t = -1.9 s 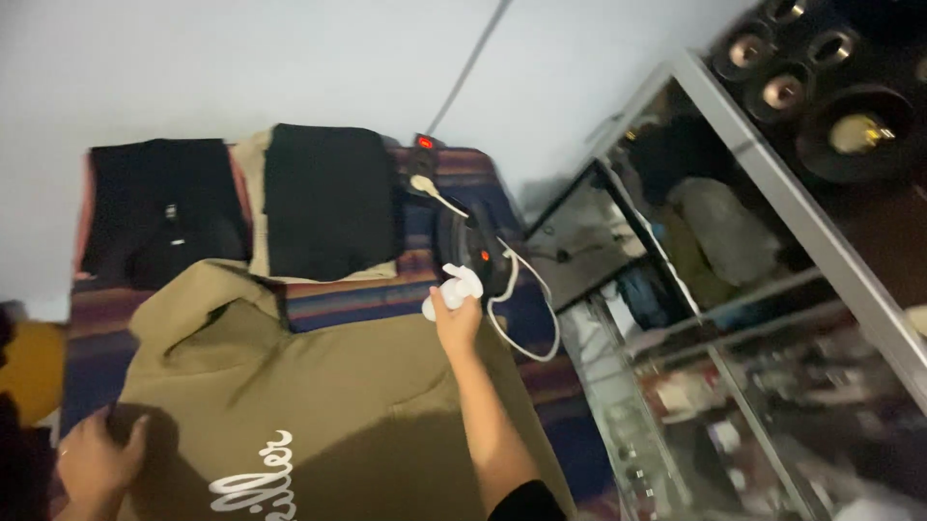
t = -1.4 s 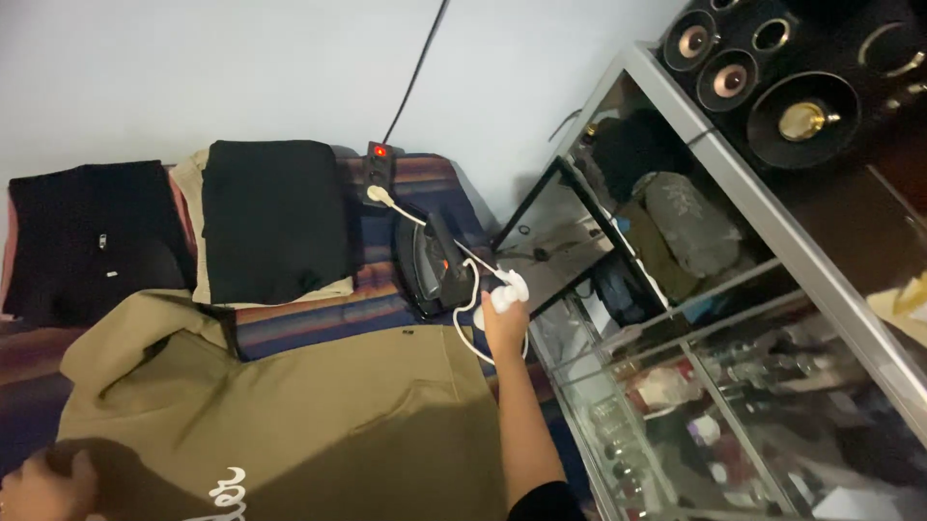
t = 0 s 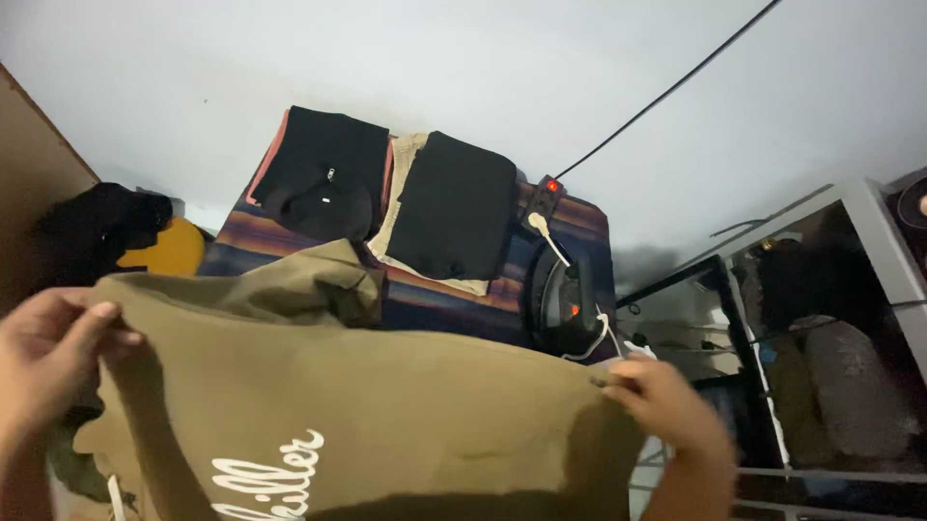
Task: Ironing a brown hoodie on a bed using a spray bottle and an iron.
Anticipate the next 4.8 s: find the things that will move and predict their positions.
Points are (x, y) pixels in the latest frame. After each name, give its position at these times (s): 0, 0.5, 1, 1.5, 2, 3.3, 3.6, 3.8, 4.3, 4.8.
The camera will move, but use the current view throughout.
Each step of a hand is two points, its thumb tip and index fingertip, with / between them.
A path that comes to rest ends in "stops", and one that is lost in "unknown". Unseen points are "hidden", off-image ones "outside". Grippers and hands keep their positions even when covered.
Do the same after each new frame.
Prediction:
brown hoodie with white lettering: (362, 427) (369, 325) (359, 343) (364, 341) (363, 338) (363, 346) (375, 341) (376, 344) (362, 334) (377, 348)
left hand: (105, 306)/(109, 311) (101, 39)/(111, 55) (204, 325)/(158, 291) (181, 487)/(135, 510) (164, 511)/(144, 518) outside/(129, 470) outside/(151, 484) outside/(147, 503) outside/(144, 503) outside/(98, 507)
right hand: (609, 392)/(612, 387) (663, 208)/(668, 209) (539, 369)/(550, 362) (535, 423)/(554, 436) (560, 411)/(561, 407) outside outside outside (541, 404)/(544, 404) (571, 479)/(576, 476)

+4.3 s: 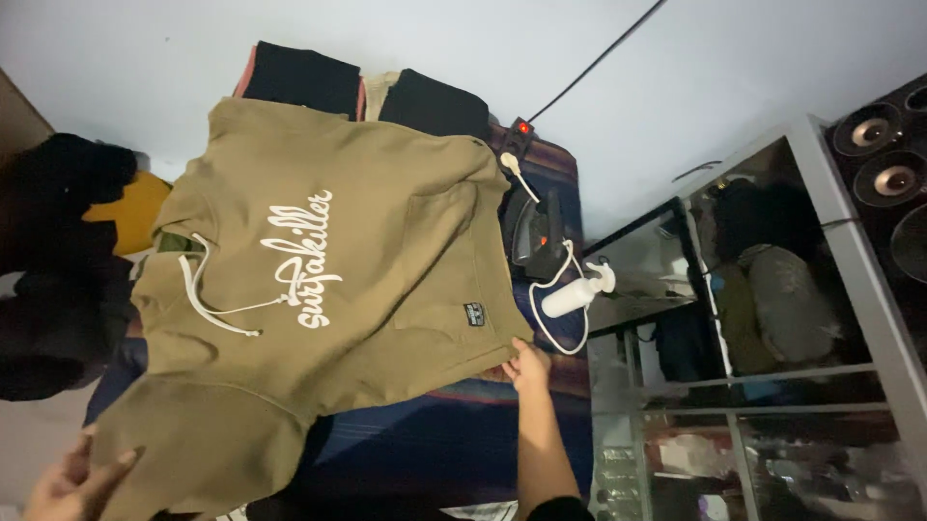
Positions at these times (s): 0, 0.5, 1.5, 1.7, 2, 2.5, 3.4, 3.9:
brown hoodie with white lettering: (340, 272) (355, 282) (365, 287) (363, 288) (363, 293) (356, 296) (350, 287) (342, 283)
white spray bottle: (574, 295) (574, 295) (574, 295) (574, 295) (574, 295) (574, 295) (421, 354) (339, 421)
left hand: (136, 457)/(133, 433) (94, 463)/(87, 435) (183, 336)/(140, 355) (171, 350)/(137, 368) (145, 361)/(134, 379) (161, 384)/(155, 382) (164, 413)/(135, 378) (248, 280)/(246, 275)
right hand: (515, 338)/(518, 340) (544, 401)/(549, 400) (487, 390)/(523, 369) (553, 407)/(581, 405) (543, 422)/(558, 423) (586, 334)/(621, 332) (410, 335)/(408, 299) (300, 406)/(288, 379)

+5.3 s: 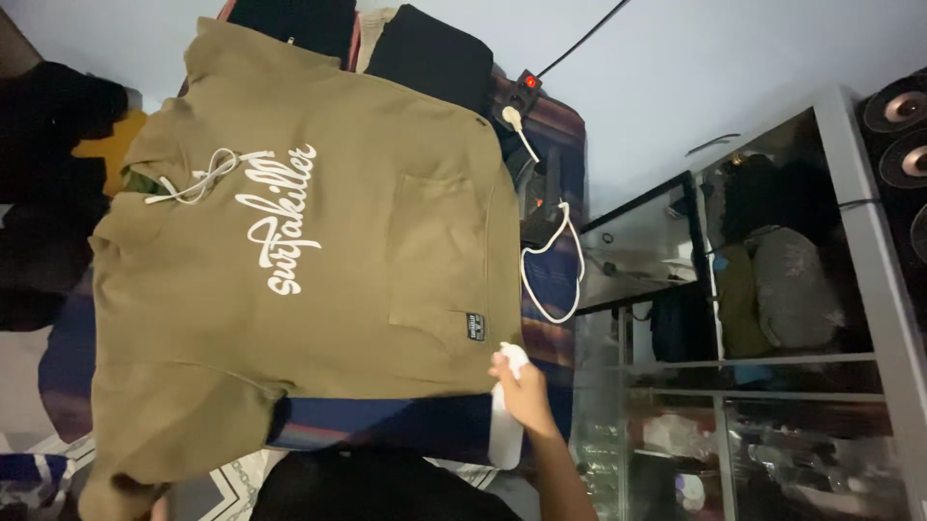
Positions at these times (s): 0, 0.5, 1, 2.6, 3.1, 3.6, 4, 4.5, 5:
white spray bottle: (507, 410) (470, 375) (515, 422) (562, 252) stops
black iron with white cord: (537, 200) (537, 200) (537, 200) (508, 203) (530, 179) (660, 171) (808, 113) outside (284, 287)
right hand: (495, 357)/(492, 364) (457, 326)/(455, 335) (479, 366)/(480, 376) (511, 190)/(520, 190) (546, 168)/(551, 168) (693, 192)/(700, 169) (835, 132)/(869, 98) outside (290, 274)/(287, 249)

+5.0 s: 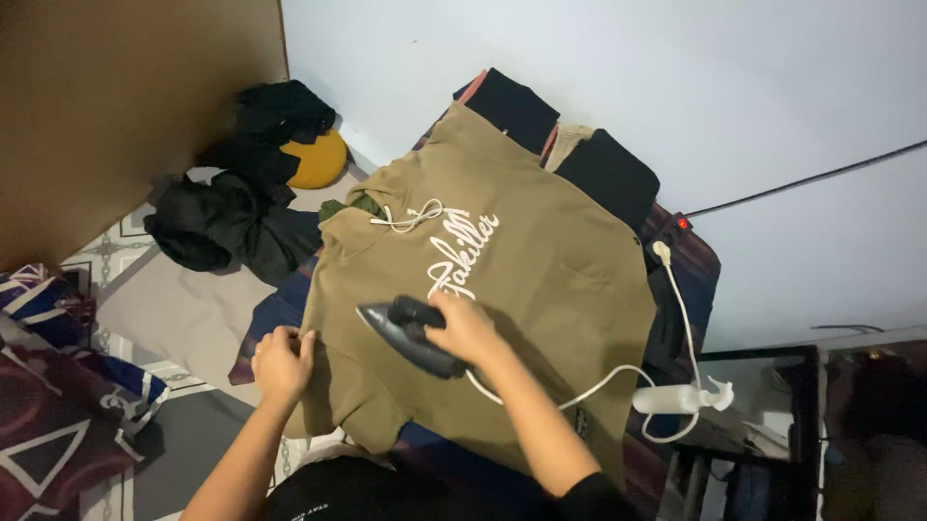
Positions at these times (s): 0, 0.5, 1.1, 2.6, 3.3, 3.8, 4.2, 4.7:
brown hoodie with white lettering: (485, 297) (483, 303) (483, 301) (482, 299) (489, 294) (481, 310) stops
black iron with white cord: (410, 336) (365, 341) (371, 350) (392, 291) (384, 278) (381, 364) (386, 378) (457, 432)
left hand: (311, 332)/(293, 334) (304, 337)/(300, 338) (291, 340)/(279, 334) (283, 357)/(268, 365) (280, 357)/(264, 365) (272, 358)/(254, 364) stops
right hand: (427, 331)/(431, 308) (350, 332)/(375, 319) (350, 344)/(376, 332) (371, 290)/(395, 272) (367, 286)/(385, 263) (368, 368)/(392, 353) (365, 381)/(391, 372) (443, 441)/(467, 430)

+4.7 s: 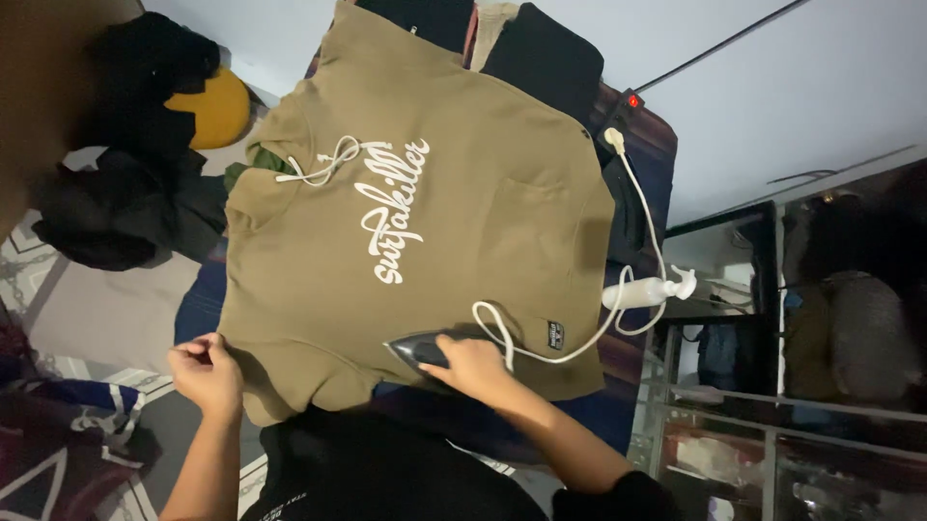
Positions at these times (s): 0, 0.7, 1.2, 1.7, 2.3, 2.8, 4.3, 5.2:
brown hoodie with white lettering: (432, 234) (441, 233) (443, 231) (436, 235) (455, 247) stops
black iron with white cord: (435, 356) (401, 362) (496, 377) (460, 354) (596, 395) (556, 362) (448, 309) (491, 296)
left hand: (215, 332)/(201, 347) (366, 403)/(351, 388) (361, 401)/(350, 394) (355, 405)/(343, 400) (410, 374)/(388, 356) (477, 351)/(454, 309) (461, 356)/(384, 324) (459, 373)/(387, 339)
right hand: (421, 368)/(444, 351) (393, 367)/(408, 346) (489, 380)/(506, 363) (451, 348)/(470, 338) (593, 389)/(614, 382) (554, 346)/(574, 344) (442, 322)/(452, 300) (477, 288)/(490, 276)

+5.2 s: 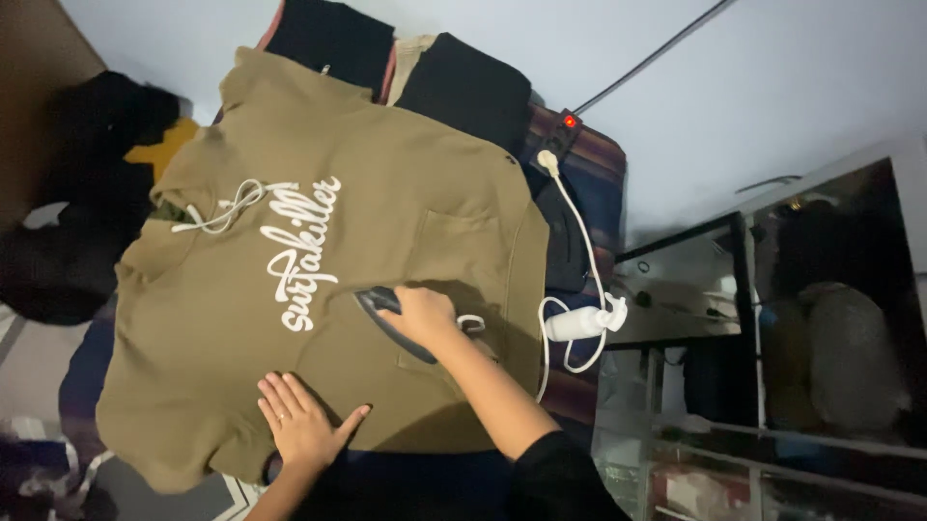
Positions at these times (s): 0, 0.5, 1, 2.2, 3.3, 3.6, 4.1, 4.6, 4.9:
white spray bottle: (582, 323) (582, 323) (582, 323) (582, 323) (582, 323) (582, 323) (582, 323) (610, 359) (612, 349)
black iron with white cord: (398, 321) (467, 313) (480, 310) (474, 395) (553, 253) (560, 248) stops
left hand: (365, 409)/(281, 375) (413, 363)/(387, 312) (422, 368)/(412, 318) (417, 364)/(408, 315) (409, 386)/(403, 335) (414, 387)/(406, 336) (415, 396)/(405, 344) stops
right hand: (380, 313)/(400, 300) (460, 297)/(485, 295) (475, 292)/(497, 293) (473, 391)/(497, 394) (557, 210)/(567, 233) (559, 215)/(571, 225) (559, 206)/(585, 206) (592, 343)/(619, 346) (578, 356)/(625, 358)

